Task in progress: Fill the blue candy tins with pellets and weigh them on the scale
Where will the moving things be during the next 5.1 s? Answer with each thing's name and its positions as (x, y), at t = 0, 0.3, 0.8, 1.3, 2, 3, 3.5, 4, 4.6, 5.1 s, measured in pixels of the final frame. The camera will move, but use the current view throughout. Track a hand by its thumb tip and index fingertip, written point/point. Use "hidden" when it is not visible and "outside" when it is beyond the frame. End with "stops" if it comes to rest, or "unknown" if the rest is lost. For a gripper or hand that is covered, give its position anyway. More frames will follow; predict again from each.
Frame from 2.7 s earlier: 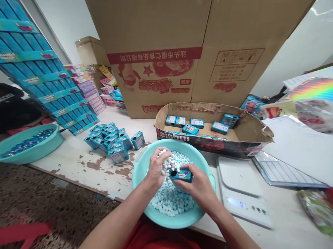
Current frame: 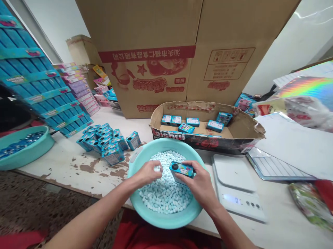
blue candy tin: (182, 170) (168, 177) (173, 177) (173, 177) (176, 175) (234, 163) stops
blue candy tin: (186, 128) (186, 128) (186, 128) (186, 128) (186, 128) (186, 128) (184, 128) (179, 117) (189, 158) (187, 160)
handful of pale candy pellets: (158, 169) (160, 164) (163, 167) (164, 167) hidden hidden hidden hidden hidden hidden
left hand: (162, 175)/(163, 173) (161, 147)/(158, 150) (165, 146)/(163, 151) (167, 147)/(166, 156) (162, 146)/(161, 156) (156, 188)/(160, 174) unknown
right hand: (177, 172)/(181, 165) (166, 180)/(168, 170) (166, 179)/(169, 170) (167, 180)/(170, 170) (173, 177)/(178, 168) (226, 134)/(234, 127) (182, 126)/(184, 126) (177, 123)/(178, 117) (192, 160)/(194, 155) (186, 164)/(188, 151)

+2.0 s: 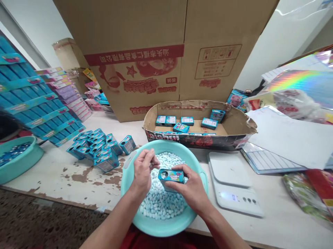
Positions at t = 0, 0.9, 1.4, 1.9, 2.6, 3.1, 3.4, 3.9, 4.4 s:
blue candy tin: (171, 178) (229, 160) stops
blue candy tin: (181, 128) (181, 128) (179, 128) (171, 117) (182, 159) (180, 163) (165, 172) (173, 176) (168, 179)
left hand: (154, 149)/(154, 160) (152, 192)/(156, 177) unknown
right hand: (167, 181)/(172, 171) (218, 132)/(226, 125) (176, 126)/(178, 126) (169, 124)/(170, 117) (185, 162)/(188, 156) (179, 167)/(182, 152) (159, 180)/(170, 158) (171, 191)/(169, 166) (164, 182)/(165, 172)

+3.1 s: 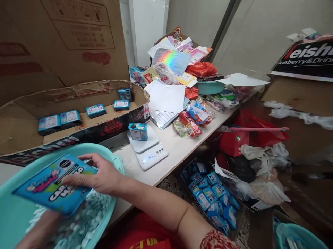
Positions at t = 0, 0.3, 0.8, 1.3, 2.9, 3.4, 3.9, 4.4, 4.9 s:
blue candy tin: (56, 184) (35, 214) (64, 203) (51, 217) (59, 179) (59, 196) (44, 218) (40, 219) (48, 211)
handful of pale candy pellets: hidden hidden outside outside hidden (21, 227) outside outside hidden
right hand: (49, 194)/(70, 163) (14, 242)/(51, 183) (67, 222)/(56, 193) (46, 226)/(46, 210) (56, 185)/(68, 166) (56, 202)/(65, 185) (40, 227)/(47, 209) (39, 225)/(44, 206) (46, 219)/(52, 200)

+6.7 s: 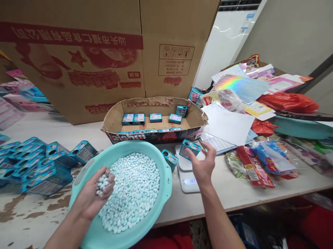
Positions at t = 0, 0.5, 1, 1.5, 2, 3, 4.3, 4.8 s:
blue candy tin: (190, 150) (169, 166) (138, 181) (153, 175) (194, 153) (193, 152) (131, 178) (17, 214)
handful of pale candy pellets: (103, 184) (111, 183) (111, 175) hidden hidden hidden hidden hidden
left hand: (108, 168)/(108, 173) (111, 164)/(113, 171) (103, 149)/(112, 164) (101, 152)/(104, 168) (118, 193)/(122, 183) (122, 199)/(126, 189) (121, 190)/(121, 168) (8, 208)/(4, 207)
right hand: (186, 149)/(197, 142) (163, 169)/(171, 156) (129, 191)/(133, 177) (144, 180)/(152, 168) (190, 150)/(197, 147) (209, 157)/(211, 156) (127, 186)/(131, 176) (167, 161)/(173, 153)

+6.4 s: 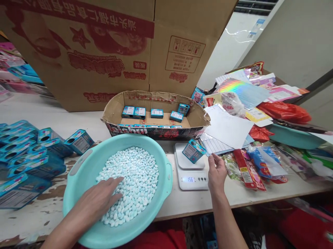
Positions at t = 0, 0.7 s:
blue candy tin: (194, 151) (152, 159)
left hand: (118, 191)/(122, 178) (108, 157)/(121, 154)
right hand: (211, 155)/(212, 154) (153, 163)/(154, 154)

